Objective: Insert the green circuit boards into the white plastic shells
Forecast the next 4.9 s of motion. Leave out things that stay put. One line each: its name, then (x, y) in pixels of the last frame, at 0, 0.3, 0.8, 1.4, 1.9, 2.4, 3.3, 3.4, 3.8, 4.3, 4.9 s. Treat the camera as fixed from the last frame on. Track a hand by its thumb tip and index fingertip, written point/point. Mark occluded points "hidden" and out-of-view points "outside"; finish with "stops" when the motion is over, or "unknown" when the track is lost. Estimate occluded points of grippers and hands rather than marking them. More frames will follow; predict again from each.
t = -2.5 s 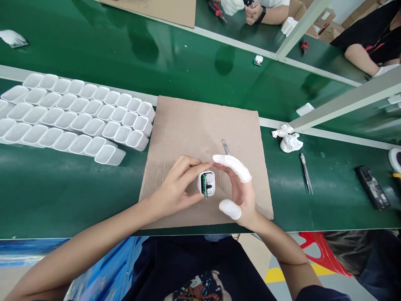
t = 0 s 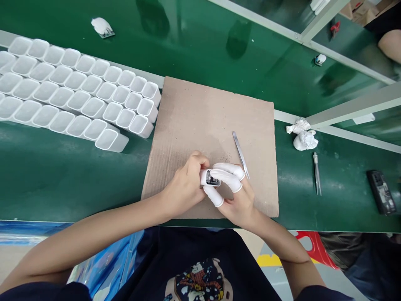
white plastic shell: (211, 178) (209, 178) (211, 176) (213, 181) (211, 183) (210, 182) (216, 184) (218, 184) (218, 149) (268, 86) (302, 85)
white plastic shell: (111, 140) (111, 140) (111, 140) (111, 140) (111, 140) (111, 140) (111, 140) (111, 140) (111, 140) (108, 140) (138, 160)
green circuit board with white padding: (102, 28) (102, 28) (102, 28) (102, 28) (102, 28) (102, 28) (102, 28) (102, 28) (102, 28) (102, 28) (221, 115)
left hand: (207, 177)/(206, 172) (208, 177)/(206, 172) (214, 178)/(206, 170) (210, 184)/(210, 169) (207, 186)/(215, 170) (203, 186)/(215, 170) (206, 186)/(215, 172) (207, 185)/(214, 170) (203, 164)/(205, 148) (97, 149)/(102, 144) (128, 167)/(136, 165)
right hand: (210, 183)/(209, 173) (209, 182)/(211, 174) (214, 185)/(216, 176) (224, 173)/(219, 174) (219, 176)/(213, 178) (217, 175)/(213, 180) (219, 177)/(214, 180) (220, 179)/(214, 179) (228, 145)/(229, 133) (258, 76)/(265, 70) (225, 122)/(226, 118)

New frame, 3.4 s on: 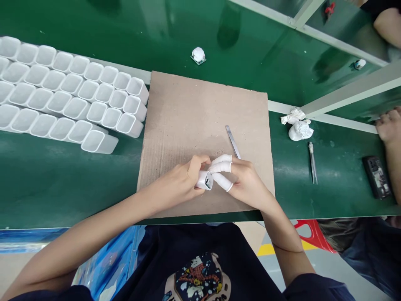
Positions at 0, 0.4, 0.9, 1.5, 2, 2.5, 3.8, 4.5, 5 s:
white plastic shell: (205, 181) (211, 144) (260, 77) (377, 100) stops
white plastic shell: (98, 142) (98, 142) (95, 142) (129, 160) (185, 179) (194, 176) (212, 169) (213, 181) (213, 181)
green circuit board with white padding: (198, 56) (198, 56) (198, 56) (213, 110) (198, 198) (204, 210) hidden hidden hidden
left hand: (201, 182)/(208, 166) (196, 161)/(196, 145) (82, 152)/(88, 146) (117, 169)/(126, 166) (178, 189)/(184, 174) (194, 190)/(198, 175) (209, 179)/(220, 155) (216, 183)/(223, 168) (216, 183)/(225, 167)
right hand: (213, 175)/(207, 175) (221, 140)/(222, 128) (249, 67)/(257, 60) (217, 116)/(218, 112) (216, 190)/(209, 173) (218, 177)/(215, 172) (232, 197)/(232, 171) (207, 201)/(214, 179) (212, 201)/(216, 177)

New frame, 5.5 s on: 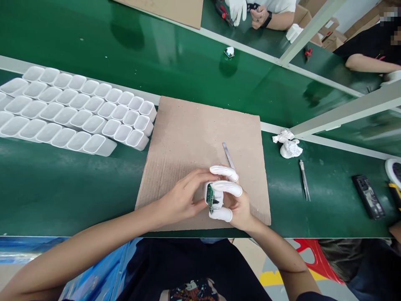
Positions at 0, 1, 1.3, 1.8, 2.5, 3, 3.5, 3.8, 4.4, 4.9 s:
white plastic shell: (209, 193) (208, 195) (209, 193) (207, 196) (193, 188) stops
left hand: (210, 194)/(220, 181) (211, 195)/(223, 181) (211, 193)/(222, 181) (213, 201)/(219, 187) (217, 206)/(213, 181) (215, 209)/(215, 188) stops
right hand: (205, 214)/(211, 189) (209, 203)/(213, 185) (212, 201)/(214, 187) (212, 207)/(216, 187) (212, 197)/(213, 191) (211, 202)/(213, 194) (214, 204)/(217, 202) (212, 203)/(215, 193) (217, 203)/(219, 204) (212, 199)/(215, 183)

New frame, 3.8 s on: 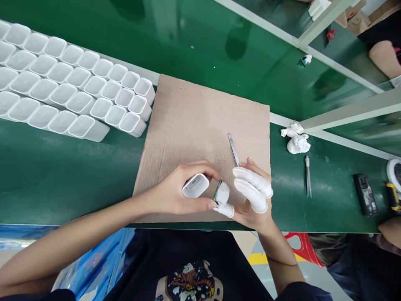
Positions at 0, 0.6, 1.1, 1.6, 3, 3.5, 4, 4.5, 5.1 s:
white plastic shell: (195, 186) (198, 187) (195, 186) (195, 182) (199, 176) (214, 183) (216, 191) (216, 189) (216, 187)
green circuit board with white padding: (221, 193) (220, 192) (222, 194) (222, 191) (220, 185) (247, 199) (227, 200) (224, 197) (224, 192)
left hand: (220, 207)/(220, 185) (219, 207)/(220, 186) (219, 209)/(221, 185) (221, 205)/(220, 183) (224, 187)/(219, 178) (214, 191)/(227, 172) (219, 199)/(230, 180) (218, 193)/(229, 176) (218, 192)/(230, 173)
right hand: (216, 199)/(221, 190) (222, 200)/(224, 201) (217, 195)/(223, 179) (218, 193)/(227, 180) (214, 189)/(220, 173) (241, 212)/(246, 183) (222, 204)/(228, 193) (217, 203)/(227, 188) (215, 198)/(225, 182)

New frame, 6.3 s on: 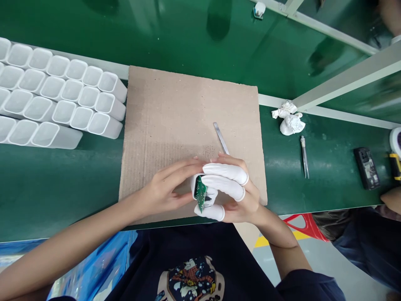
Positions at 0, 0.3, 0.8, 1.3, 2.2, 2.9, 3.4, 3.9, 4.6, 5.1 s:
white plastic shell: (197, 186) (198, 185) (198, 186) (197, 180) (200, 177) (193, 179) (181, 172) (193, 171) (196, 175) (197, 177)
green circuit board with white padding: (204, 193) (203, 192) (202, 188) (200, 184) (201, 177) (199, 177) (189, 171) (196, 170) (199, 176) (200, 177)
left hand: (201, 190)/(212, 168) (200, 187)/(211, 166) (201, 189)/(211, 166) (197, 175)/(208, 166) (199, 174)/(207, 162) (204, 186)/(203, 162) (197, 176)/(186, 162) (197, 179)/(199, 161) (194, 182)/(205, 166) (194, 183)/(205, 168)
right hand: (197, 208)/(201, 182) (197, 201)/(200, 181) (193, 204)/(198, 172) (196, 197)/(197, 152) (193, 184)/(194, 156) (206, 185)/(199, 168) (200, 191)/(190, 168) (200, 187)/(197, 168) (198, 181)/(196, 170) (199, 182)/(194, 171)

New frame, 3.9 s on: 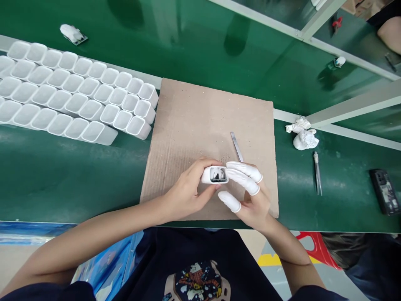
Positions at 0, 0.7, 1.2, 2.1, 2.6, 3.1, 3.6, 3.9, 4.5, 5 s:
white plastic shell: (215, 175) (218, 179) (219, 181) (218, 182) (218, 181) (215, 178) (217, 183) (218, 184) (219, 185) (225, 152)
green circuit board with white padding: (218, 175) (221, 180) (222, 181) (221, 184) (221, 183) (218, 180) (219, 184) (222, 186) (223, 186) hidden
left hand: (218, 183)/(223, 166) (213, 186)/(228, 172) (214, 187)/(228, 173) (213, 187)/(227, 175) (213, 186)/(226, 177) (216, 188)/(226, 175) (215, 189)/(229, 176) (214, 189)/(227, 177) (217, 193)/(230, 171) (211, 172)/(218, 147)
right hand: (222, 190)/(225, 172) (219, 185)/(222, 174) (219, 186)/(219, 175) (219, 188)/(217, 177) (219, 186)/(215, 177) (219, 188)/(216, 176) (219, 189)/(216, 186) (220, 189)/(223, 179) (218, 194)/(225, 183) (230, 149)/(236, 141)

